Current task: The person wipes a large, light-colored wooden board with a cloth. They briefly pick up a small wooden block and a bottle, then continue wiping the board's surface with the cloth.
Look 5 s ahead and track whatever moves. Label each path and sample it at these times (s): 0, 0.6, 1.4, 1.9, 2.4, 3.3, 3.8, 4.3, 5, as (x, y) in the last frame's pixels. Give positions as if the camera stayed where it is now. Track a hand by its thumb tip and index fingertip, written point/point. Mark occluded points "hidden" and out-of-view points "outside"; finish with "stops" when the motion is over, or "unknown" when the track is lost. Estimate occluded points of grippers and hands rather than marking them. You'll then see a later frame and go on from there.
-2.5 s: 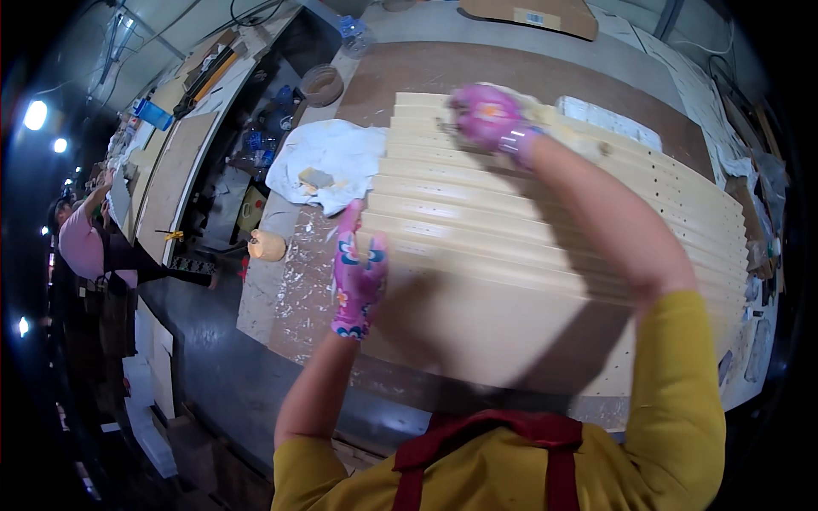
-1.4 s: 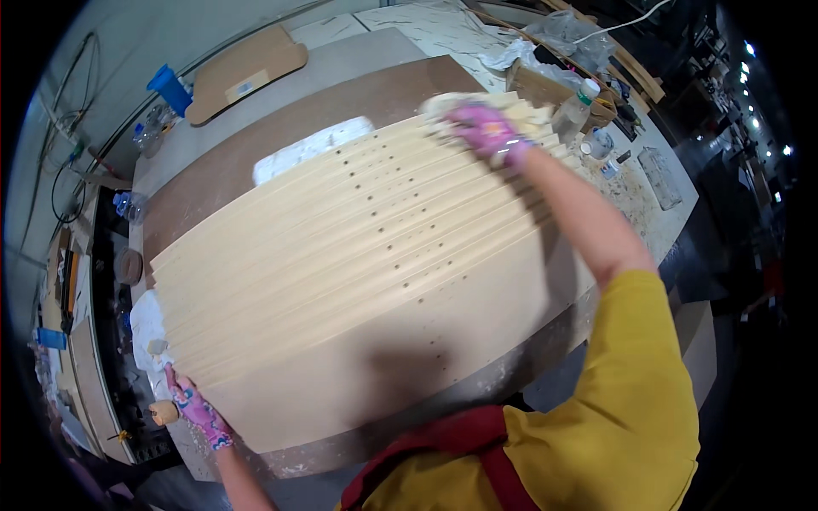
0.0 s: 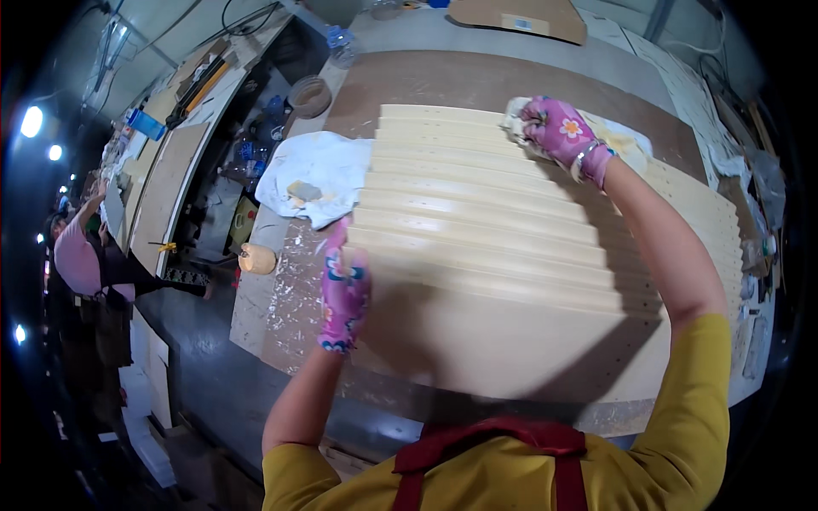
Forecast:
cream wiping cloth: (562, 130) (514, 123) (737, 207) (696, 170) (622, 133) (400, 99) (588, 125) (466, 103) (703, 279)
left hand: (356, 248)/(348, 221) (377, 258)/(350, 225) (315, 245)/(321, 230) (305, 254)/(314, 239) (325, 257)/(331, 242) (361, 252)/(351, 226) (367, 256)/(356, 229) (342, 248)/(341, 231) (379, 242)/(349, 198)
right hand: (522, 123)/(514, 117) (431, 115)/(428, 111) (735, 212)/(736, 208) (658, 164)/(655, 158) (558, 142)/(555, 138) (376, 106)/(373, 100) (582, 168)/(574, 150) (455, 133)/(443, 128) (744, 279)/(734, 246)

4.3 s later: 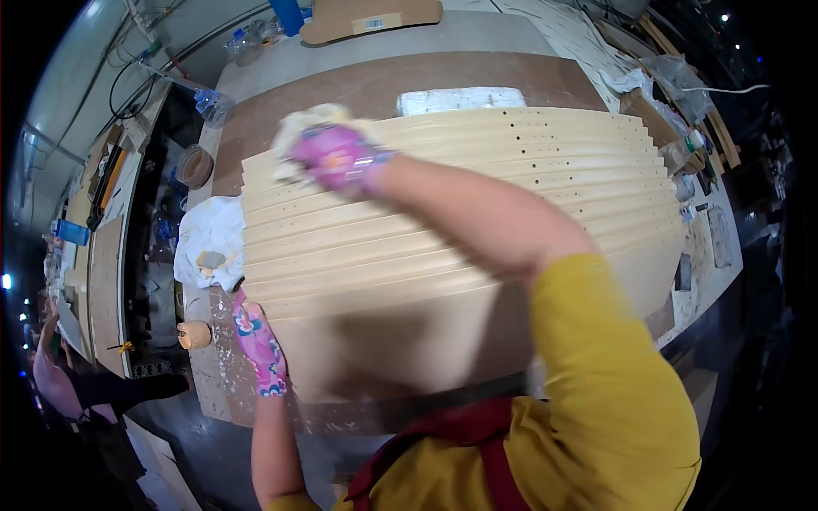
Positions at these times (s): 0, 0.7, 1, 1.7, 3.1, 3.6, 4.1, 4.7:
cream wiping cloth: (313, 132) (614, 206) (597, 279) (568, 108) (389, 124) (329, 135) (375, 118) (381, 130)
left hand: (253, 305)/(248, 289) (271, 293)/(227, 266) (605, 328)/(599, 268) (619, 157)/(612, 131) (460, 116)/(462, 109) (352, 137)/(333, 131) (424, 118)/(407, 115) (424, 119)/(415, 118)
right hand: (311, 165)/(300, 163) (664, 187)/(641, 159) (640, 293)/(594, 275) (658, 220)/(663, 196) (670, 220)/(670, 199) stops

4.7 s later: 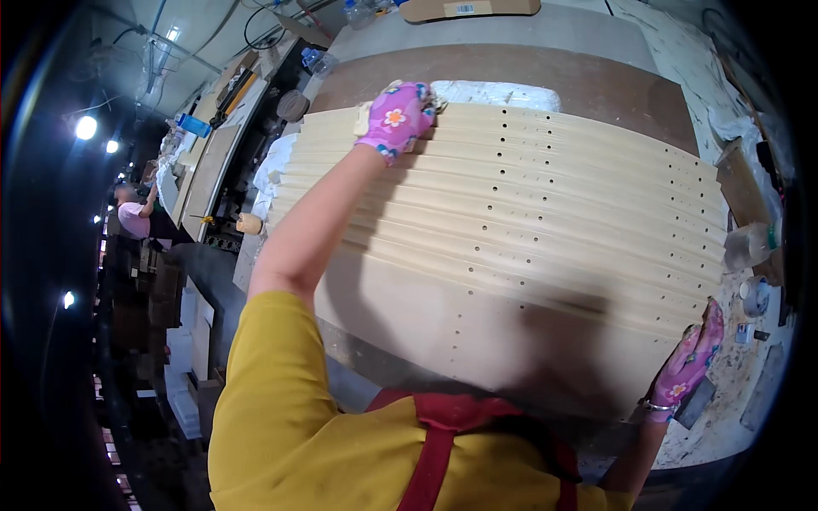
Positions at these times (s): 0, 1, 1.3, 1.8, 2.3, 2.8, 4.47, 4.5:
cream wiping cloth: (390, 112) (380, 101) (277, 140) (420, 127) (392, 137) (317, 128) (303, 161) (295, 160)
left hand: (433, 108)/(429, 106) (397, 110)/(397, 89) (280, 122)/(278, 121) (496, 129)/(488, 128) (460, 130)/(458, 125) (346, 123)/(339, 125) (338, 158)/(340, 158) (314, 160)/(316, 164)

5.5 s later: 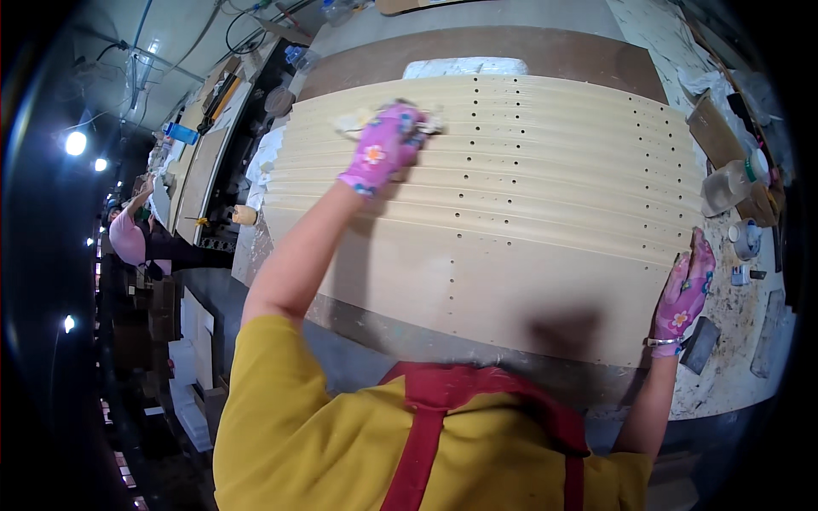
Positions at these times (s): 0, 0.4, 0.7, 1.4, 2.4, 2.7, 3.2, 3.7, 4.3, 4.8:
cream wiping cloth: (390, 123) (378, 121) (357, 126) (455, 144) (482, 85) (606, 84) (608, 88) (633, 122) (583, 352) (615, 431)
left hand: (418, 133)/(420, 116) (398, 131)/(404, 122) (383, 133)/(384, 123) (481, 150)/(483, 133) (485, 93)/(484, 81) (648, 123)/(649, 115) (655, 144)/(666, 133) (607, 29)/(658, 79) (592, 341)/(609, 318) (381, 282)/(391, 271)
right hand: (686, 256)/(697, 229) (687, 257)/(698, 230) (689, 254)/(700, 227) (690, 257)/(709, 233) (684, 263)/(691, 248) (685, 266)/(692, 249) (682, 268)/(689, 250) (682, 256)/(689, 243) (625, 328)/(622, 296) (648, 456)/(651, 454)

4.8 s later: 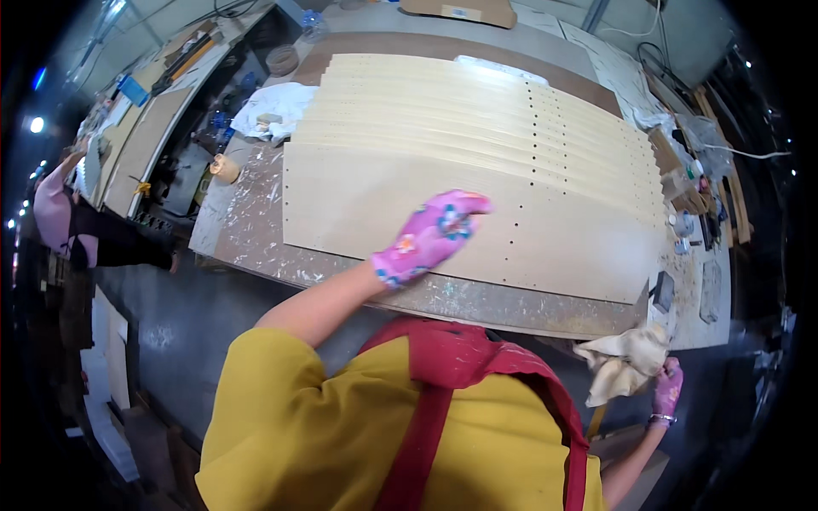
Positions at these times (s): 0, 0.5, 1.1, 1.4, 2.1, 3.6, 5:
cream wiping cloth: (624, 360) (645, 338) (579, 309) (649, 300) (684, 297) (716, 266) (607, 315)
clear plastic bottle with green label: (672, 184) (672, 184) (672, 184) (672, 184) (672, 184) hidden (559, 270)
left hand: (473, 221)/(487, 209) (431, 234)/(442, 220) (613, 252)/(613, 273) (673, 274)/(670, 279) (640, 260)/(639, 253) (625, 304)/(649, 249) (575, 262)/(619, 258)
right hand: (659, 367)/(660, 365) (690, 356)/(689, 335) (626, 349)/(622, 334) (633, 336)/(618, 314) (699, 309)/(690, 285) (713, 285)/(726, 267) (621, 327)/(612, 301)

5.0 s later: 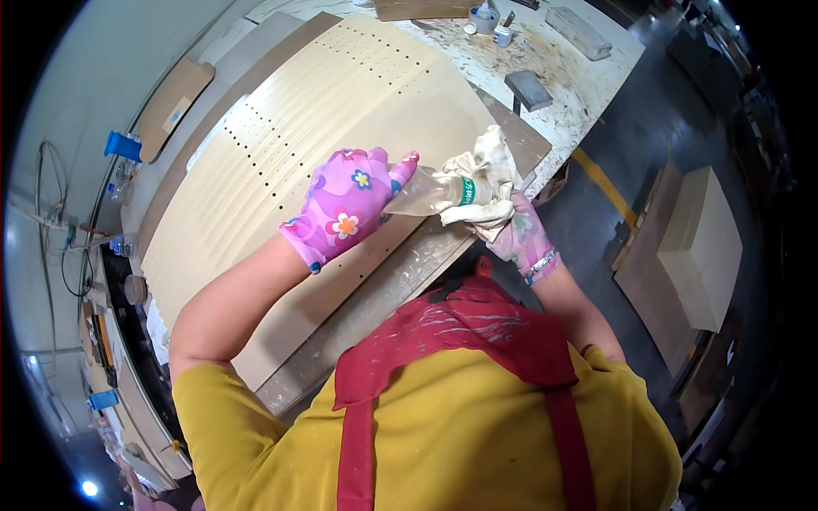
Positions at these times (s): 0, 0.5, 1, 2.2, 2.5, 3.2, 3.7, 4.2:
cream wiping cloth: (486, 185) (488, 182) (491, 183) (497, 166) (505, 147) (511, 113) (523, 70) (490, 1)
clear plastic bottle with green label: (422, 192) (408, 165) (414, 173) (431, 146) (442, 125) (482, 95) (473, 43) (451, 20)
left hand: (380, 208)/(410, 155) (362, 157)/(411, 123) (366, 170)/(413, 134) (388, 130)/(439, 103) (399, 107)/(444, 86) (428, 86)/(480, 57) (433, 41)/(465, 14) (461, 31)/(447, 13)
right hand: (509, 180)/(478, 169) (516, 175)/(483, 161) (498, 178)/(484, 158) (528, 152)/(500, 141) (536, 132)/(505, 124) (544, 95)/(508, 92) (547, 54)/(518, 45) outside

